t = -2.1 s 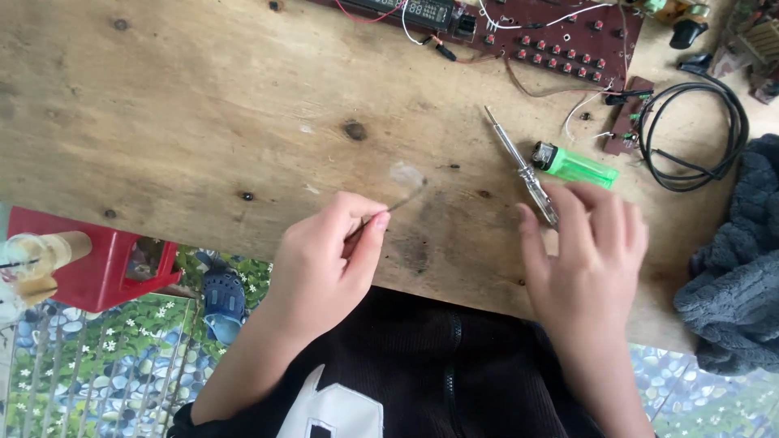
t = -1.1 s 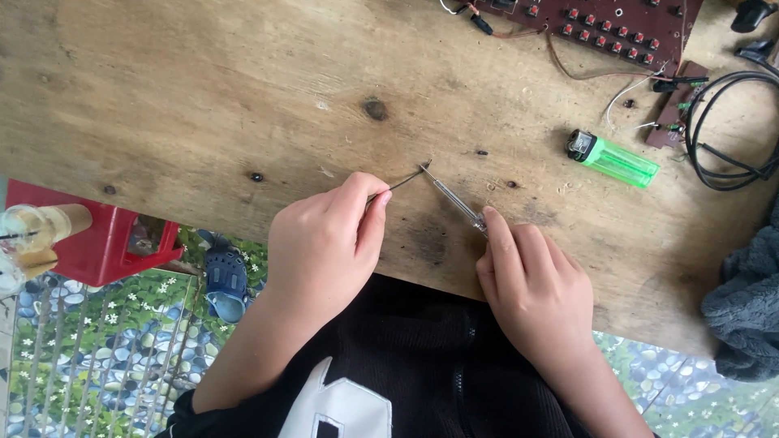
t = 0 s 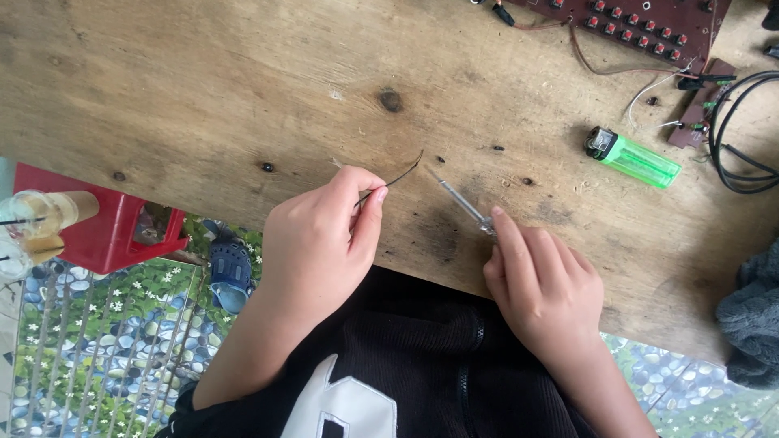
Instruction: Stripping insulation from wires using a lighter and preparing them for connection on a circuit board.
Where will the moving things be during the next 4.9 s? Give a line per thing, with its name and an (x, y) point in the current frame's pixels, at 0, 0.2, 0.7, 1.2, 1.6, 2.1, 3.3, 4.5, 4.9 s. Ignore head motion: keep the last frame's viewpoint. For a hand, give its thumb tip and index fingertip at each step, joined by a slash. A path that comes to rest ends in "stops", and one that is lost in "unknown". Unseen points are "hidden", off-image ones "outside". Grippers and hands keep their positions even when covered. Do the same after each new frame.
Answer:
short thin black wire: (388, 185) (392, 184) (388, 183) (382, 181) (382, 181) (383, 183) (480, 213) (682, 133) (679, 128)
clear-handled tester screwdriver: (482, 221) (469, 218) (473, 214) (487, 210) (477, 216) (473, 218) (517, 220) stops
green lighter: (633, 157) (633, 157) (633, 157) (633, 157) (633, 157) (633, 157) (656, 160) (723, 154) (703, 150)
left hand: (378, 191)/(374, 193) (380, 189)/(376, 194) (376, 189)/(372, 194) (370, 185)/(366, 190) (369, 185)/(368, 190) (369, 186)/(367, 194) (464, 221)/(464, 222) (663, 130)/(669, 140) (660, 130)/(666, 139)
right hand: (503, 245)/(499, 212) (492, 240)/(485, 207) (504, 237)/(489, 203) (506, 237)/(501, 199) (499, 235)/(490, 202) (496, 238)/(486, 202) (648, 169)/(665, 142) (765, 150)/(646, 170) (720, 163)/(662, 151)

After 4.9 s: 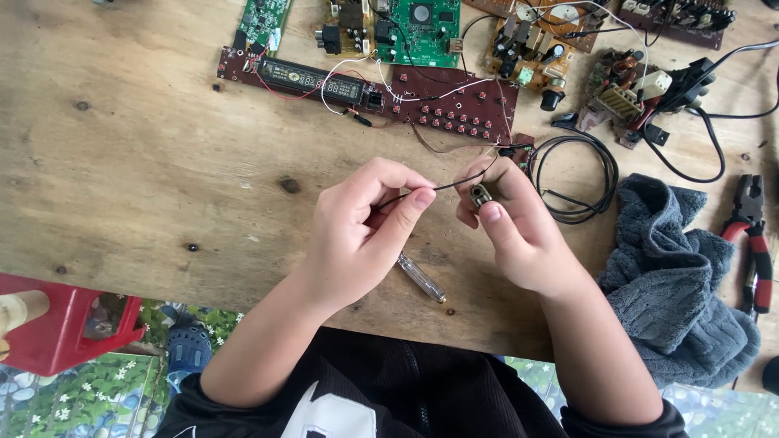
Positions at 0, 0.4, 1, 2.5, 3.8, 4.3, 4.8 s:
right hand: (486, 206)/(466, 201) (499, 206)/(475, 212) (491, 208)/(474, 184) (496, 208)/(474, 184) (496, 209)/(476, 187) (493, 211)/(472, 187) (489, 214)/(469, 190)

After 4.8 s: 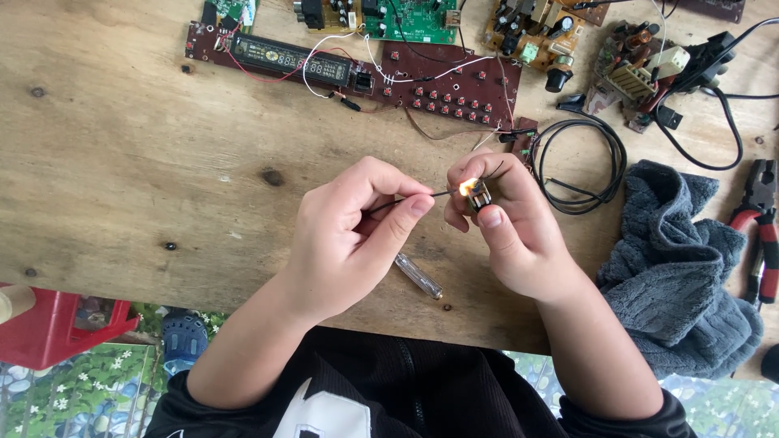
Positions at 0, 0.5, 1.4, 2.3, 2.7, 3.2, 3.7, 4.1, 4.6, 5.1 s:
short thin black wire: (436, 195) (436, 194) (434, 195) (431, 195) (432, 195) (390, 173) (265, 197) (274, 215) (276, 187) (272, 192)
clear-handled tester screwdriver: (402, 260) (402, 260) (402, 260) (402, 260) (402, 260) (402, 260) (402, 260) (402, 260) (400, 265) (349, 218)
green lighter: (478, 197) (488, 193) (478, 198) (488, 196) (484, 198) (532, 166) (462, 159) (424, 172) (437, 155) (437, 155)
left hand: (423, 203)/(421, 206) (423, 202)/(421, 205) (422, 202)/(420, 203) (420, 205)/(417, 204) (420, 203)/(418, 203) (376, 186)/(376, 192) (244, 209)/(247, 224) (262, 225)/(261, 231) (268, 202)/(268, 210) (267, 206)/(264, 211)
right hand: (488, 214)/(466, 185) (497, 207)/(473, 183) (488, 215)/(466, 186) (496, 212)/(473, 183) (492, 213)/(472, 184) (584, 169)/(524, 159) (459, 185)/(459, 154) (433, 195)/(422, 173) (402, 279)/(416, 273) (374, 243)/(370, 239)

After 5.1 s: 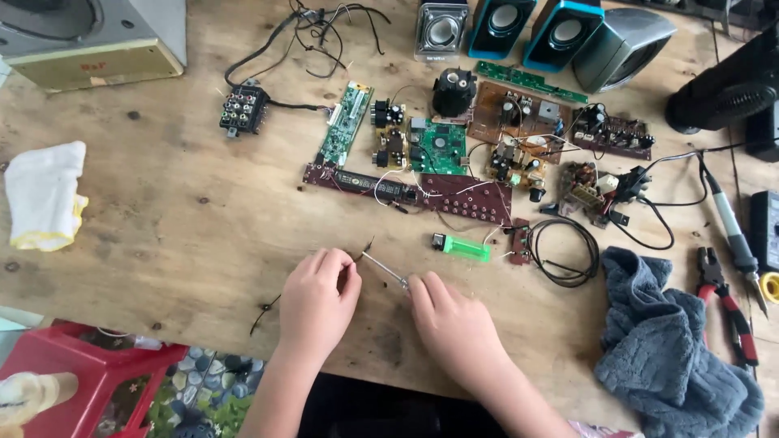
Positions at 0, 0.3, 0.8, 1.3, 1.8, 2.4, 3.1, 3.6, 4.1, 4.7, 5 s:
short thin black wire: (354, 262) (358, 262) (359, 262) (353, 251) (351, 254) (351, 253) (348, 256) (342, 268) (319, 277) (340, 273) (377, 286)
clear-handled tester screwdriver: (404, 282) (402, 286) (425, 245) (415, 240) (411, 254) (408, 253) (406, 248) (404, 249) (417, 238) (411, 244) (404, 243)
left hand: (350, 271)/(348, 275) (350, 271)/(346, 279) (352, 268)/(347, 275) (347, 261)/(345, 269) (346, 261)/(345, 269) (345, 261)/(344, 271) (342, 264)/(338, 277) (339, 272)/(335, 279) (330, 265)/(329, 274) (339, 276)/(336, 273) (365, 286)/(372, 284)
right hand: (423, 299)/(421, 295) (422, 303)/(419, 293) (435, 259)/(433, 244) (439, 264)/(422, 236) (439, 265)/(413, 244) (441, 266)/(411, 246) (436, 259)/(407, 242) (433, 259)/(407, 245) (434, 254)/(419, 235) (425, 252)/(430, 239) (424, 279)/(417, 258)

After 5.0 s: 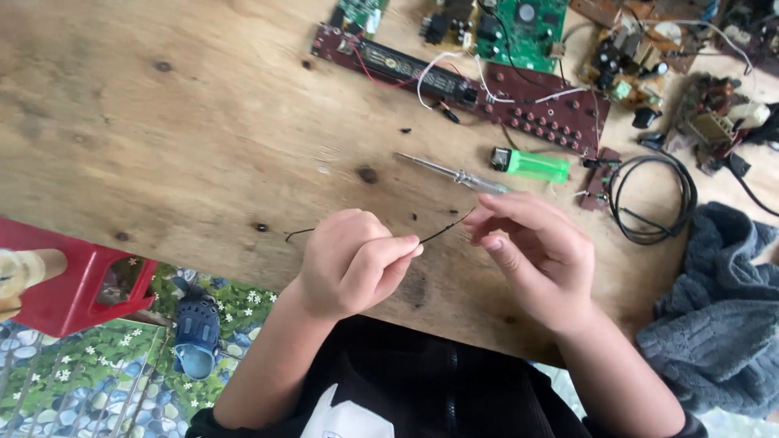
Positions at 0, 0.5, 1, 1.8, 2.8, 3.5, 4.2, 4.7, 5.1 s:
short thin black wire: (422, 241) (434, 247) (437, 248) (437, 248) (439, 247) (441, 245) (446, 242) (452, 242) (446, 246)
left hand: (406, 239)/(414, 237) (407, 244)/(432, 245) (412, 247)/(434, 248) (420, 247)/(433, 247) (433, 250)/(427, 251) (436, 250)/(429, 247) (441, 244)/(434, 242) (433, 233)/(447, 229) (422, 232)/(438, 236)
right hand: (484, 233)/(480, 203) (488, 238)/(494, 221) (486, 236)/(492, 222) (481, 235)/(486, 223) (466, 248)/(467, 236) (464, 248)/(464, 239) (471, 246)/(472, 239) (472, 250)/(476, 242) (469, 250)/(473, 246)

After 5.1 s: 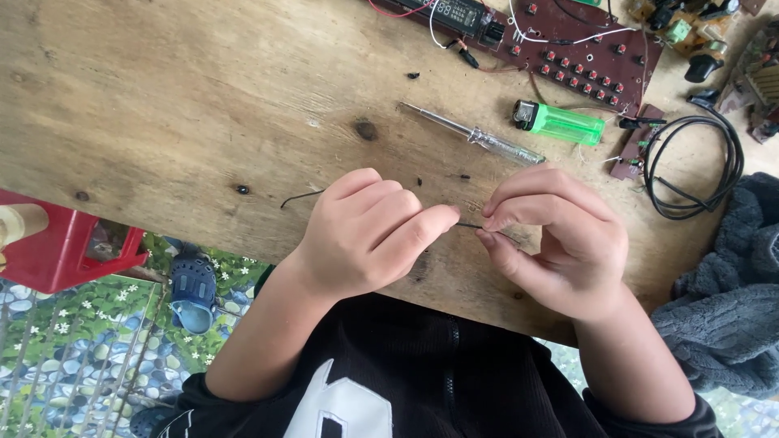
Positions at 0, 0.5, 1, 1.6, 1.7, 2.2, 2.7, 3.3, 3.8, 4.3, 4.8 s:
short thin black wire: (459, 224) (454, 223) (449, 218) (475, 225) (481, 230) (476, 228) (480, 226) (457, 208) (450, 200) (464, 188) (435, 187)
left hand: (430, 207)/(449, 212) (413, 213)/(443, 211) (426, 208)/(440, 210) (451, 225)/(463, 221) (458, 228)/(470, 225) (449, 224)/(463, 213) (449, 220)/(458, 212) (441, 209)/(454, 200) (407, 169)/(424, 163) (437, 197)/(454, 183) (422, 193)/(438, 193)
right hand: (485, 229)/(490, 225) (492, 225)/(491, 224) (493, 216)/(491, 212) (505, 235)/(489, 222) (516, 244)/(504, 228) (547, 235)/(539, 218) (573, 224)/(572, 229) (570, 223)/(571, 202) (581, 235)/(552, 213) (556, 186)/(554, 164) (532, 185)/(541, 159)

